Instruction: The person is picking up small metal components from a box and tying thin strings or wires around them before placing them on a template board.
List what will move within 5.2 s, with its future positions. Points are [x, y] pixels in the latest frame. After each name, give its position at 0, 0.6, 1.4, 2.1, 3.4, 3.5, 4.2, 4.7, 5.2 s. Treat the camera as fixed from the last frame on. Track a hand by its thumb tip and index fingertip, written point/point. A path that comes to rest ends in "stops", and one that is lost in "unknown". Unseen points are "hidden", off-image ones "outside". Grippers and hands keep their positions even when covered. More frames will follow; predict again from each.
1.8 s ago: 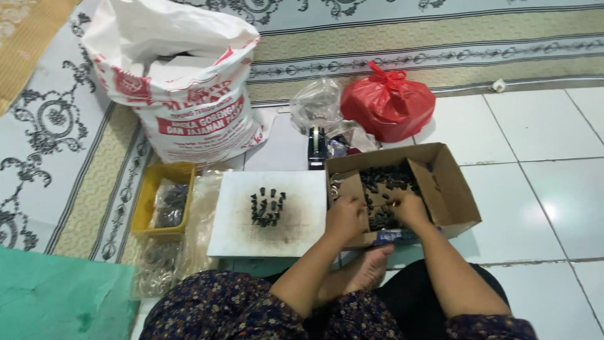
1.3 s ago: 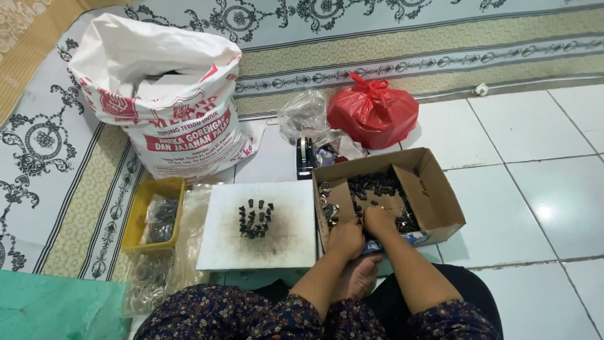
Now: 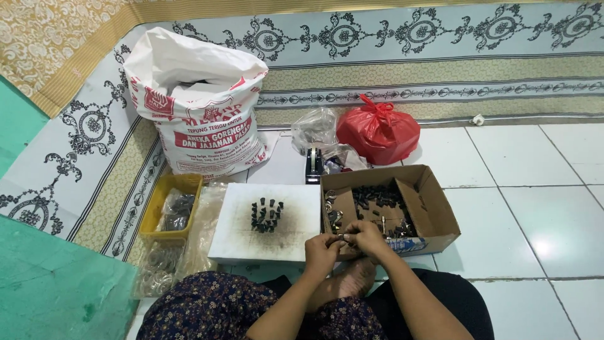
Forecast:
small black component: [341, 237] [330, 239] [313, 241] [318, 245] [286, 219] [285, 221] [279, 225] stops
left hand: [341, 242]/[339, 240] [324, 246]/[328, 240] [310, 243]/[312, 242] [314, 248]/[315, 247] [279, 225]/[278, 222] [280, 225]/[278, 221] [352, 233]/[352, 229] [367, 241]/[364, 241] [365, 232]/[359, 221]
right hand: [346, 239]/[346, 237] [337, 238]/[332, 238] [319, 235]/[317, 235] [325, 247]/[322, 243] [284, 225]/[286, 217] [283, 228]/[284, 214] [382, 223]/[384, 221] [374, 228]/[375, 233] [367, 220]/[372, 219]

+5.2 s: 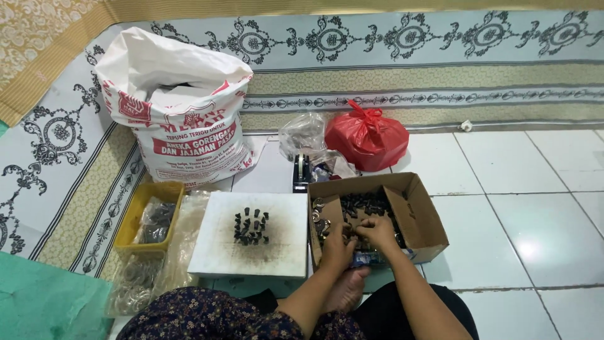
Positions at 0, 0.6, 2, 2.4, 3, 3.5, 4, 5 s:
small black component: [356, 227] [312, 245] [303, 249] [295, 250] [300, 258] [301, 258] [296, 248] [274, 222]
left hand: [354, 242]/[348, 231] [311, 247]/[312, 242] [294, 260]/[294, 253] [293, 258]/[294, 251] [297, 263]/[295, 257] [298, 264]/[297, 257] [292, 252]/[290, 247] [266, 230]/[265, 224]
right hand: [356, 229]/[361, 228] [316, 241]/[314, 243] [306, 251]/[306, 247] [303, 253]/[300, 247] [305, 261]/[302, 253] [303, 263]/[305, 256] [299, 251]/[299, 247] [278, 229]/[279, 220]

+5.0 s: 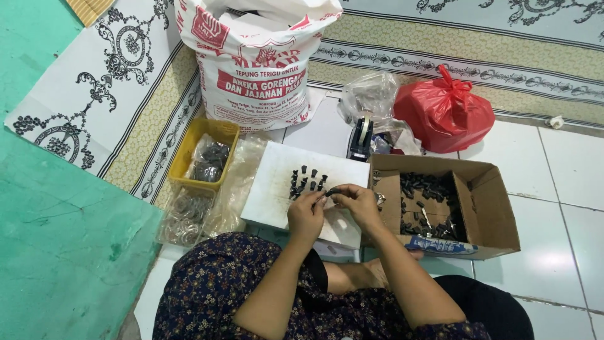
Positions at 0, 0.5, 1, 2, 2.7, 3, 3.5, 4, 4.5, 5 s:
small black component: hidden hidden hidden hidden [404, 215] [401, 213] [380, 217] [364, 217] [359, 223] [358, 231]
left hand: [324, 197]/[323, 192] [328, 203]/[332, 187] [359, 218]/[367, 211] [401, 234]/[396, 233] [409, 222]/[406, 212] [404, 220]/[402, 214] [379, 221]/[380, 220] [355, 222]/[354, 216] [350, 225]/[349, 221] [353, 234]/[352, 229]
right hand: [333, 199]/[334, 191] [333, 197]/[330, 191] [408, 204]/[407, 197] [418, 230]/[417, 227] [410, 216]/[413, 213] [404, 215]/[405, 215] [384, 219]/[385, 218] [374, 217]/[375, 212] [370, 221]/[366, 221] [364, 235]/[363, 230]

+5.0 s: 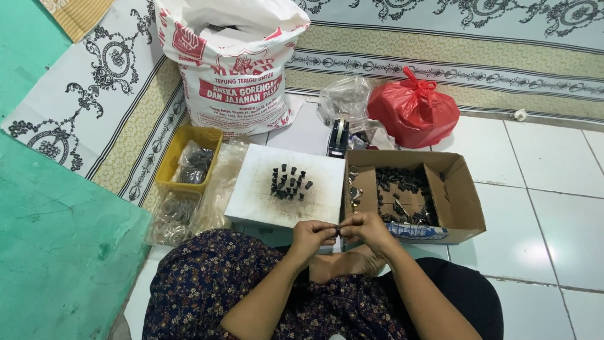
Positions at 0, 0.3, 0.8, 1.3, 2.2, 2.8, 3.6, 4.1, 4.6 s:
small black component: [338, 229] [334, 224] [309, 186] [307, 188] [302, 191] stops
small black component: hidden hidden hidden hidden hidden hidden hidden [385, 207] [368, 210]
small black component: hidden hidden hidden hidden hidden hidden hidden [378, 210] [360, 213]
left hand: [332, 232]/[332, 228] [332, 228]/[331, 224] [304, 197]/[302, 190] [308, 199]/[311, 191] [378, 225]/[378, 223] [382, 221]/[381, 206] [372, 223]/[371, 222] [378, 215]/[381, 202] [367, 216]/[366, 214]
right hand: [343, 232]/[342, 227] [338, 224]/[339, 221] [318, 193]/[316, 189] [341, 190]/[339, 181] [394, 222]/[393, 221] [386, 214]/[391, 205] [388, 216]/[389, 213] [386, 208]/[384, 208] [370, 212]/[370, 211]

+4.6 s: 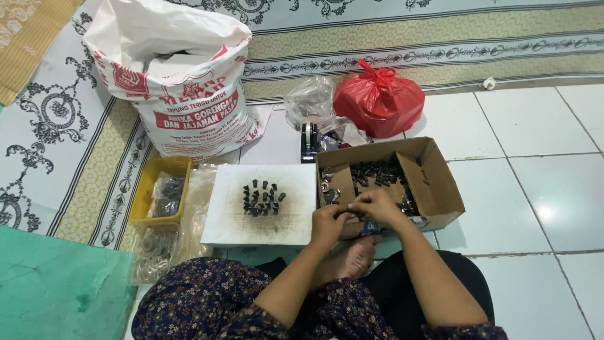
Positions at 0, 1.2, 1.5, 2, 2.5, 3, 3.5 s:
small black component: [350, 207] [317, 214] [310, 217] [317, 229] [322, 233] [299, 203] [293, 186]
small black component: [341, 212] [305, 224] [307, 224] [314, 233] [319, 236] [288, 211] [294, 217]
left hand: [348, 214]/[348, 212] [305, 228]/[303, 224] [306, 226]/[306, 223] [311, 234]/[311, 230] [315, 236]/[316, 232] [293, 213]/[290, 206] [298, 218]/[296, 213]
right hand: [352, 208]/[352, 207] [316, 222]/[320, 211] [314, 223]/[312, 216] [320, 234]/[317, 227] [322, 235]/[321, 229] [301, 209]/[304, 201] [293, 190]/[289, 184]

